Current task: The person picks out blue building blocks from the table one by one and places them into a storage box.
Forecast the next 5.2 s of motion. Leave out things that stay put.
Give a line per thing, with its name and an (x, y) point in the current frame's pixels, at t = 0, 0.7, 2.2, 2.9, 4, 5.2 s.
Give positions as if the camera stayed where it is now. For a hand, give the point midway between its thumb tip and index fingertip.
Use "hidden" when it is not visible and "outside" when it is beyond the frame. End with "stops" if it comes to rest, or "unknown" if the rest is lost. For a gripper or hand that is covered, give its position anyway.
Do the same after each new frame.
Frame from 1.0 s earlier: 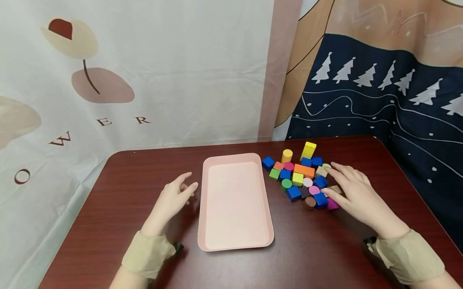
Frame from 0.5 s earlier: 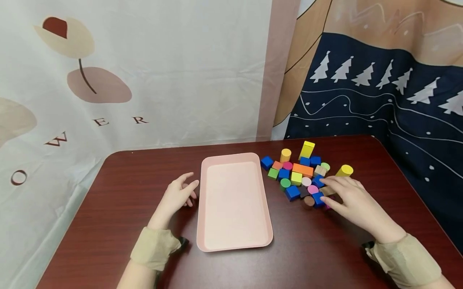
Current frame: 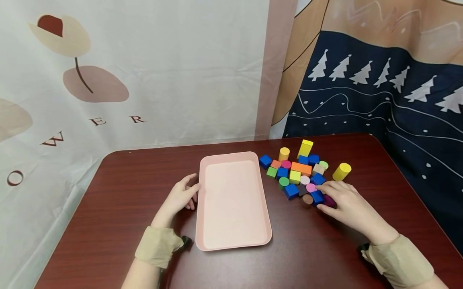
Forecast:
blue cube block: (317, 197) (317, 197) (317, 196) (318, 197) (319, 194) (304, 176)
right hand: (311, 198) (309, 199) (309, 199) (311, 198) (312, 196) (298, 176)

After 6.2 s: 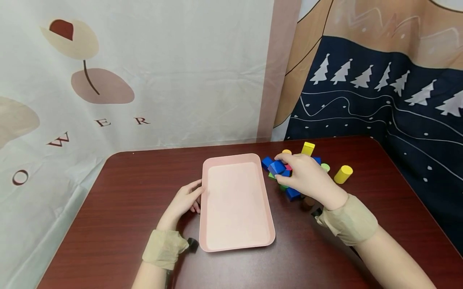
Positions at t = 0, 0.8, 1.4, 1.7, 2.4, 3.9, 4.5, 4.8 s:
blue cube block: (277, 168) (251, 170) (236, 170) (231, 170) (224, 168) (221, 176) stops
right hand: (270, 168) (243, 169) (228, 171) (222, 170) (215, 168) (216, 180) stops

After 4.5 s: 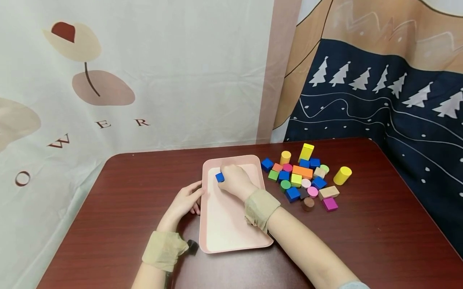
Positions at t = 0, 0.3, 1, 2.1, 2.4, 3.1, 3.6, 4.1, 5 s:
right hand: (215, 180) (214, 180) (214, 178) (238, 158) (247, 151) (257, 158) stops

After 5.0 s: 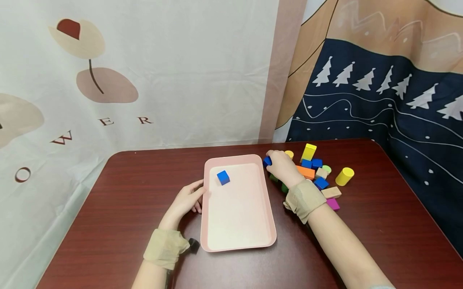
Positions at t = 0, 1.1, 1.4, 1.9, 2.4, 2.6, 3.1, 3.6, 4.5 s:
blue cube block: (268, 161) (261, 155) (257, 155) (250, 159) (241, 163) (240, 166) (238, 170) stops
right hand: (260, 160) (253, 154) (249, 155) (241, 159) (234, 163) (231, 166) (229, 172) stops

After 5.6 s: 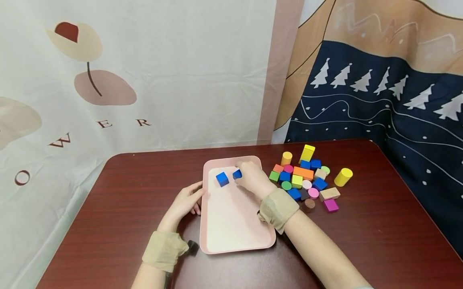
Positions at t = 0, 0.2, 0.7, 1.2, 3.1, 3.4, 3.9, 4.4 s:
right hand: (227, 174) (227, 172) (232, 168) (248, 160) (310, 157) (309, 159) (309, 161) (307, 163)

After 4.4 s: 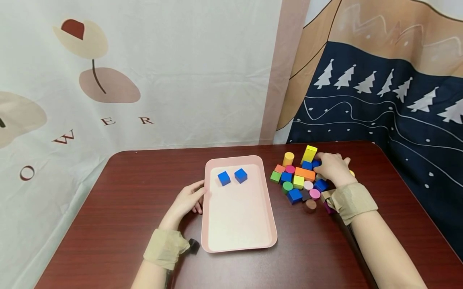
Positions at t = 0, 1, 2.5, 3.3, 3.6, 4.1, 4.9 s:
blue cube block: (317, 163) (320, 160) (318, 154) (293, 155) (282, 158) (269, 161) (255, 165)
right hand: (309, 163) (312, 159) (308, 152) (283, 155) (273, 158) (259, 160) (246, 165)

